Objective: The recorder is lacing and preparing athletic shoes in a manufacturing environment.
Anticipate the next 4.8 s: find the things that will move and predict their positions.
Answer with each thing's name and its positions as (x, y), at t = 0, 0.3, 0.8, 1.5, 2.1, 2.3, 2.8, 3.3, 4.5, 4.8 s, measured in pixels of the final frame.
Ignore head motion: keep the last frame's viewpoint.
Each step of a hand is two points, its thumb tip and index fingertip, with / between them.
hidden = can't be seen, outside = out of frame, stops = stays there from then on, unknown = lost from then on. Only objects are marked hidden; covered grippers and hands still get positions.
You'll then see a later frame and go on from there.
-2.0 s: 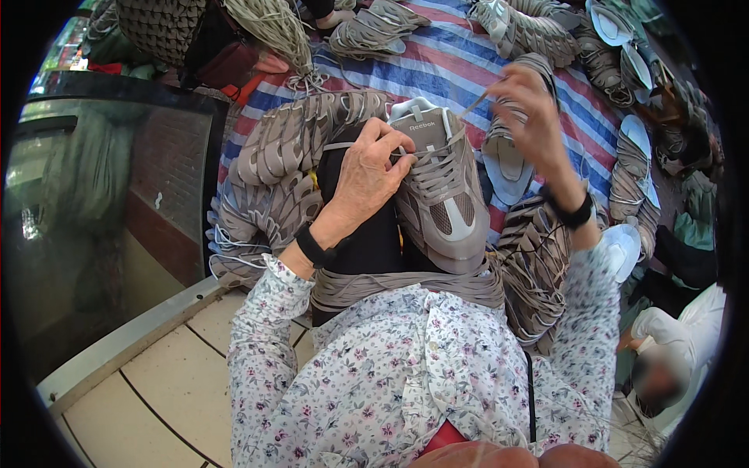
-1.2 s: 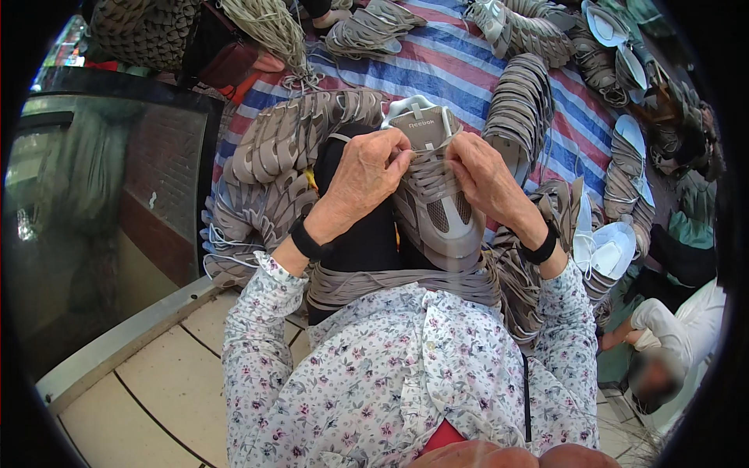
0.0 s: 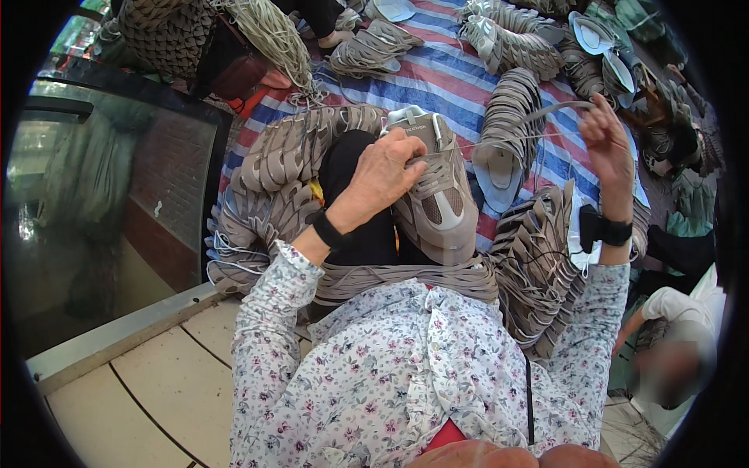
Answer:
flat grey shoelace: (435, 160) (435, 160) (423, 168) (428, 168) (429, 167) (429, 167) (425, 166) (413, 162) (434, 162) (435, 164)
left hand: (420, 161)/(420, 149) (424, 159)/(419, 155) (173, 125)/(180, 106) (157, 250)/(156, 243) (175, 248)/(174, 240) (176, 251)/(175, 243) (165, 263)/(163, 254) (275, 191)/(278, 184) (393, 149)/(398, 152) (407, 150)/(407, 154)
right hand: (607, 112)/(591, 91) (643, 160)/(638, 148) (619, 148)/(616, 143) (453, 151)/(451, 146) (440, 148)/(439, 150) (450, 145)/(449, 144) (442, 144)/(439, 140) (427, 159)/(418, 150) (366, 344)/(372, 333) (349, 367)/(356, 352)

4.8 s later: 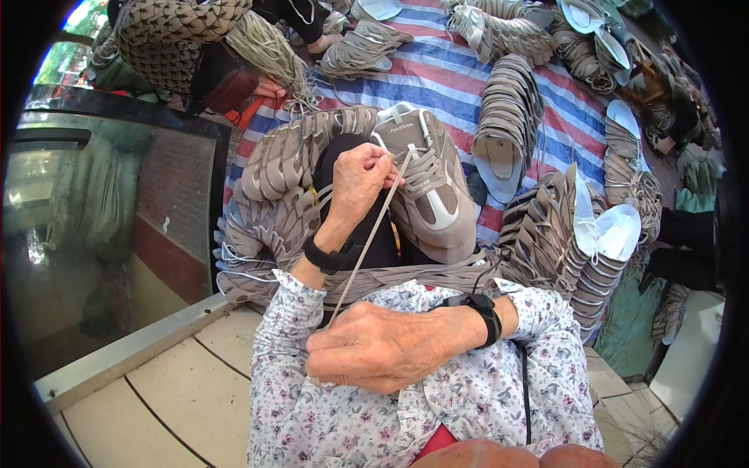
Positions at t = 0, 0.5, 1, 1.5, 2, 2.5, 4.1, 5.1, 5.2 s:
left hand: (392, 154)/(394, 158) (400, 154)/(394, 161) (405, 151)/(401, 160) (394, 143)/(389, 151) (387, 145)/(381, 154) (382, 168)/(399, 169) (402, 164)/(395, 155) (256, 199)/(248, 178) (273, 196)/(266, 174)
right hand: (332, 380)/(337, 367) (345, 406)/(356, 393) (346, 397)/(358, 383) (372, 325)/(360, 320) (424, 145)/(420, 141) (423, 153)/(420, 148) (468, 123)/(456, 111) (543, 77)/(535, 75) (522, 90)/(515, 91)

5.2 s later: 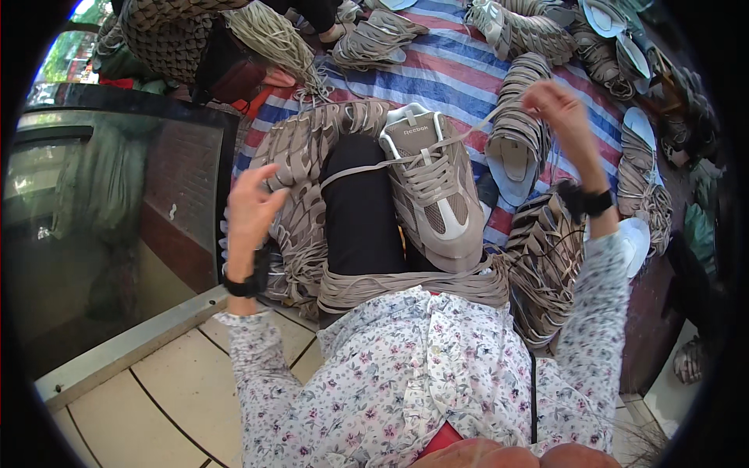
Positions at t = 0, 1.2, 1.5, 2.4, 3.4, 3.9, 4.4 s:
left hand: (280, 193)/(273, 170) (398, 147)/(397, 153) (402, 145)/(401, 151) (422, 167)/(423, 156) (408, 156)/(403, 147) (413, 156)/(408, 148) (414, 154)/(412, 142)
right hand: (542, 96)/(535, 95) (443, 162)/(432, 155) (442, 167)/(431, 161) (433, 155)/(434, 150) (453, 136)/(455, 130) (448, 159)/(447, 153) (451, 164)/(446, 158)

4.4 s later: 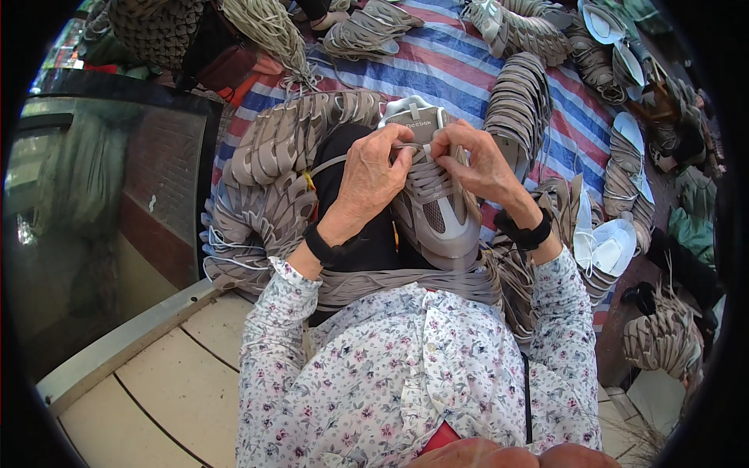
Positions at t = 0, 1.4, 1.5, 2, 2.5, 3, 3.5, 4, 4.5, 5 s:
flat grey shoelace: (426, 166) (429, 169) (430, 168) (426, 165) (423, 164) (425, 161) (428, 160) (427, 159) (425, 157) (424, 148)
left hand: (410, 149)/(407, 137) (421, 160)/(417, 160) (421, 161)/(418, 161) (392, 144)/(406, 143) (313, 163)/(323, 150) (313, 198)/(317, 210) (263, 210)/(269, 215) (121, 266)/(121, 253) (127, 319)/(120, 311) (387, 145)/(384, 153)
right hand: (446, 160)/(442, 154) (448, 158)/(441, 150) (442, 159)/(436, 149) (444, 154)/(444, 155) (443, 145)/(445, 134) (455, 140)/(459, 134) (501, 139)/(502, 138) (563, 117)/(556, 106) (637, 180)/(633, 173) (600, 193)/(599, 190)

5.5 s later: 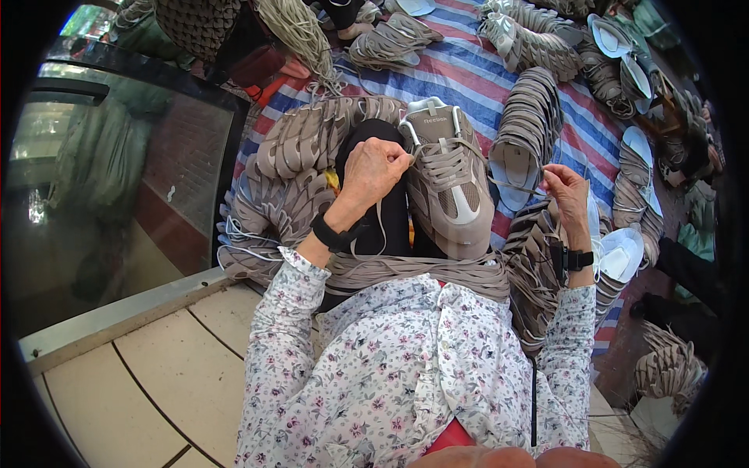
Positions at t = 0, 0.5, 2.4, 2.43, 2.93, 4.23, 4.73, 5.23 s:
left hand: (408, 157)/(402, 161) (409, 160)/(404, 161) (420, 155)/(418, 164) (418, 157)/(417, 167) (429, 159)/(416, 155) (398, 144)/(410, 138) (449, 132)/(453, 130) (446, 139)/(448, 132)
right hand: (547, 172)/(543, 167) (526, 163)/(521, 160) (440, 154)/(435, 145) (440, 154)/(434, 144) (492, 67)/(493, 72) (615, 15)/(600, 7) (477, 144)/(476, 140) (477, 149)/(478, 144)

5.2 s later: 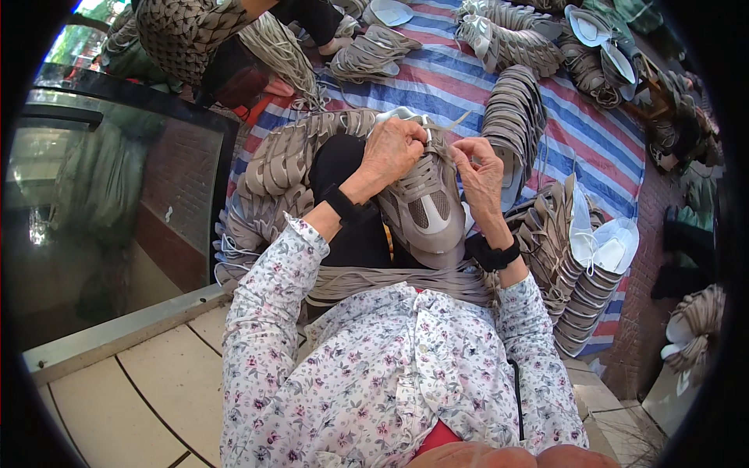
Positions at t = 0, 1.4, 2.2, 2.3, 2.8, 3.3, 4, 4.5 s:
flat grey shoelace: (423, 168) (423, 157) (410, 159) (405, 162) (427, 170) (436, 169) (426, 174) (428, 175)
left hand: (419, 144)/(421, 138) (182, 182)/(181, 183) (142, 160)/(147, 150) (129, 161)/(134, 148) (287, 321)/(304, 285) (382, 172)/(390, 168) (384, 160)/(384, 164) (387, 158)/(383, 162)
right hand: (451, 152)/(452, 146) (463, 138)/(459, 134) (429, 141)/(429, 138) (420, 144)/(419, 142) (599, 140)/(591, 129) (588, 194)/(588, 190) (488, 149)/(484, 149) (466, 141)/(468, 141)

